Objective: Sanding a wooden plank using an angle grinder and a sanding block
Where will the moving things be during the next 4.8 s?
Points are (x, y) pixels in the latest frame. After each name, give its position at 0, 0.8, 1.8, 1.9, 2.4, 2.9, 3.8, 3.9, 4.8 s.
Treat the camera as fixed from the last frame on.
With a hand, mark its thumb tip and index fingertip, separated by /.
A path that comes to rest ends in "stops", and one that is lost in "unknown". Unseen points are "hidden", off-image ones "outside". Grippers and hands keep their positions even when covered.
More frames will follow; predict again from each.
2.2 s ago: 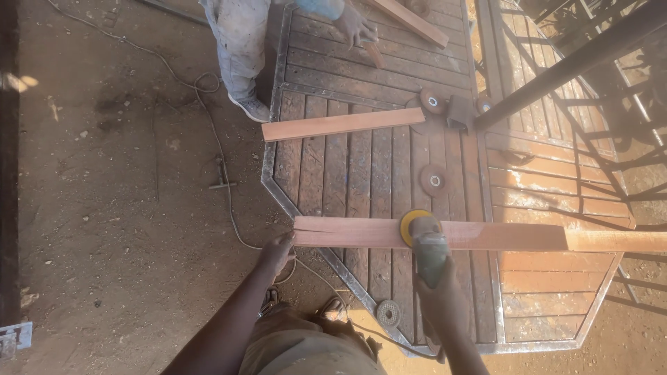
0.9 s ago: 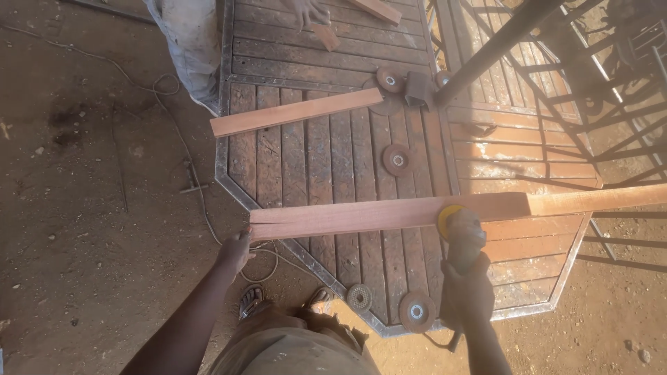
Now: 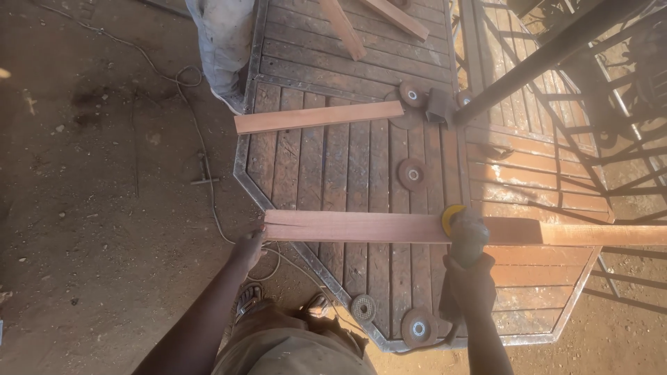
green angle grinder with yellow disc: (466, 248) (346, 243) (434, 258) (465, 259) (552, 260) (512, 266) (460, 252) (490, 249) (475, 242)
long wooden plank with cracked end: (471, 230) (456, 225) (500, 235) (509, 236) (538, 234) (541, 230) (541, 224) (541, 223) (528, 223)
left hand: (263, 225)/(265, 228) (253, 237)/(258, 234) (282, 218)/(263, 213) (295, 218)/(271, 199) (353, 200)/(347, 207) (352, 203)/(345, 209) (352, 199)/(345, 185) (353, 199)/(344, 184) (353, 200)/(350, 207)
right hand: (448, 258)/(474, 263) (332, 274)/(352, 258) (424, 283)/(440, 275) (454, 281)/(468, 276) (537, 275)/(554, 278) (512, 294)/(519, 287) (460, 282)/(470, 260) (491, 278)/(497, 262) (481, 271)/(489, 257)

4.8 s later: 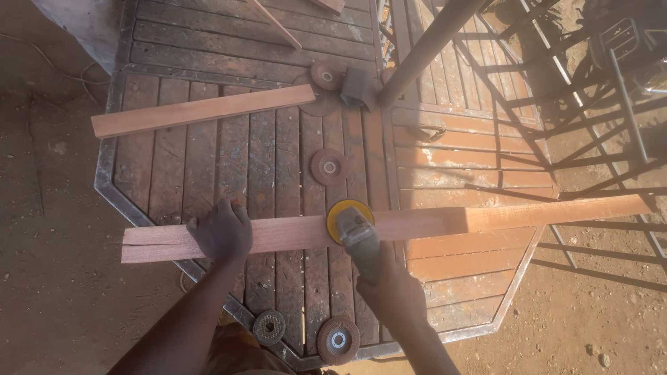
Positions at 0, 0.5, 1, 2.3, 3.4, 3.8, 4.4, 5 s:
green angle grinder with yellow disc: (362, 248) (474, 252) (329, 252) (440, 262) (313, 282) (283, 266) (227, 264) (119, 271)
long wooden plank with cracked end: (402, 224) (403, 223) (400, 224) (404, 227) (362, 230) (348, 231) (338, 230) (338, 230)
left hand: (232, 206)/(233, 214) (234, 205)/(234, 209) (231, 204)/(224, 198) (232, 205)/(226, 198) (134, 222)/(142, 227) (88, 217)/(135, 229) (66, 235)/(128, 235) (30, 265)/(91, 255)
right hand: (366, 282)/(379, 263) (457, 264)/(480, 266) (334, 285)/(343, 256) (425, 285)/(447, 277) (290, 311)/(324, 297) (259, 290)/(291, 284) (204, 295)/(239, 274) (111, 313)/(140, 276)

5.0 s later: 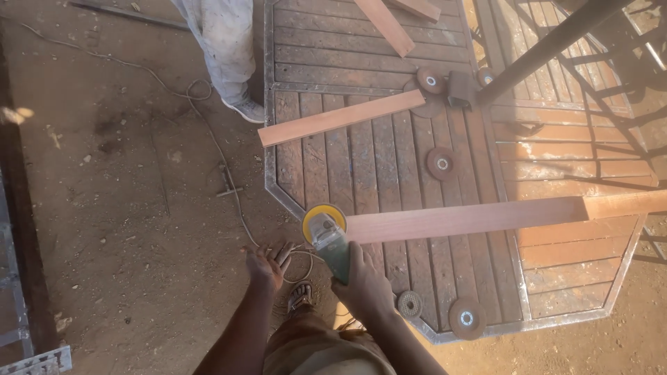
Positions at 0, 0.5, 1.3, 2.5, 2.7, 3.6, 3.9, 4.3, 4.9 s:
green angle grinder with yellow disc: (333, 250) (490, 248) (598, 243) (622, 247) (651, 246) (657, 242) outside (640, 235) (662, 230)
long wooden plank with cracked end: (517, 215) (534, 217) (572, 217) (595, 217) (590, 218) (587, 216) (582, 215) (590, 216) (578, 215)
left hand: (240, 249)/(268, 242) (319, 224)/(314, 216) (429, 201)/(413, 201) (487, 194)/(478, 204) stops
right hand: (336, 283)/(349, 254) (477, 269)/(499, 259) (612, 268)/(603, 255) (639, 276)/(629, 254) (655, 269)/(656, 252) (660, 259)/(661, 243) (663, 247)/(661, 245) (663, 251)/(629, 224) (659, 236)/(655, 240)

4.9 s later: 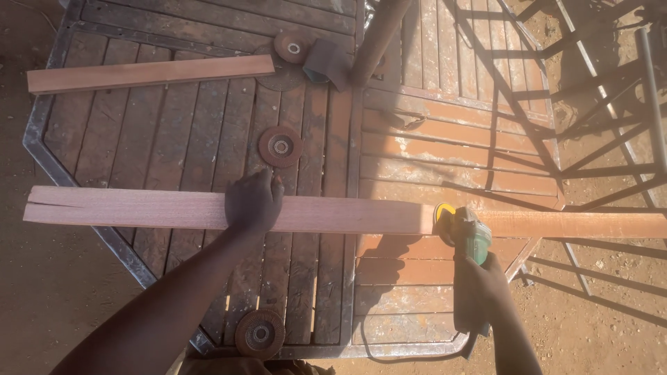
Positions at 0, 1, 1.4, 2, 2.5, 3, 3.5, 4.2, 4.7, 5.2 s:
green angle grinder with yellow disc: (471, 251) (450, 257) (400, 256) (446, 262) (463, 280) (442, 290) (427, 258) (413, 249) (467, 279) (417, 315)
left hand: (275, 178)/(268, 190) (260, 179)/(245, 183) (256, 181)/(245, 183) (253, 180)/(242, 184) (253, 179)/(243, 183) (256, 179)/(241, 184) (250, 178)/(243, 183) (248, 177)/(244, 183) (251, 178)/(246, 181) (290, 223)/(275, 209)
right hand: (461, 259)/(466, 264) (438, 266)/(457, 267) (392, 276)/(405, 252) (432, 276)/(454, 269) (446, 295)/(439, 297) (422, 291)/(434, 285) (412, 270)/(423, 277) (416, 294)/(416, 292) (448, 288)/(455, 297) (404, 302)/(414, 315)

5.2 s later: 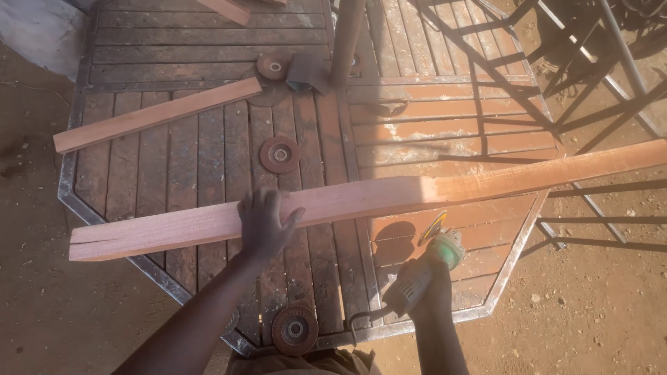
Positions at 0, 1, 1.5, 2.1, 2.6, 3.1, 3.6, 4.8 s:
green angle grinder with yellow disc: (429, 266) (399, 290) (392, 268) stops
dark folded sandpaper: (307, 73) (307, 73) (307, 73) (307, 73) (307, 73) (308, 67) (312, 86) (307, 251)
long wooden plank with cracked end: (357, 199) (365, 200) (364, 200) (364, 194) (356, 196) (323, 189) (323, 186) (351, 208)
left hand: (301, 214)/(285, 206) (364, 337)/(363, 321) (253, 189)/(247, 203) (251, 189)/(245, 204) (252, 180)/(250, 196) (255, 179)/(251, 189) (257, 179)/(251, 187) (298, 238)/(286, 238)
right hand: (419, 264)/(431, 273) (391, 290)/(387, 294) (371, 277)/(391, 279) (348, 193)/(362, 168) (357, 155)/(361, 159) (309, 95)/(315, 70) (329, 86)/(319, 72) (298, 310)/(294, 249)

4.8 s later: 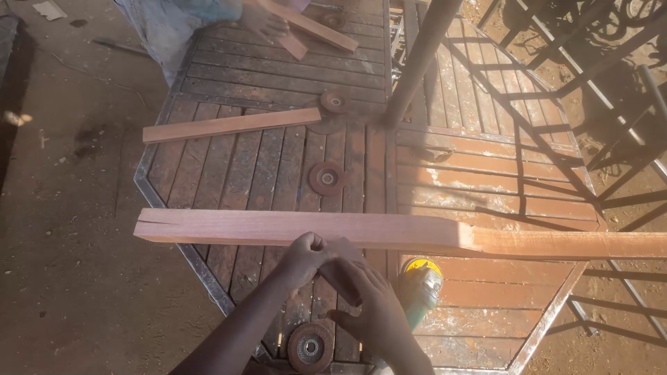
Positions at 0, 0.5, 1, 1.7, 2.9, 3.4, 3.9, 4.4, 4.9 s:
dark folded sandpaper: (343, 267) (354, 249) (403, 231) (394, 241) (300, 233) (367, 244) (400, 245) (309, 249) (267, 236)
long wooden plank with cracked end: (395, 232) (377, 232) (362, 220) (350, 225) (344, 227) (336, 227) (329, 231) (334, 239) (345, 233)
left hand: (334, 254)/(323, 251) (302, 223)/(299, 229) (197, 197)/(191, 209) (194, 201)/(188, 212) stops
right hand: (330, 318)/(337, 260) (361, 272)/(336, 236) (380, 242)/(388, 220) (350, 244)/(351, 221) (276, 234)/(283, 215) (347, 245)/(345, 238) (376, 241)/(379, 237) (290, 252)/(281, 238) (243, 251)/(242, 231)

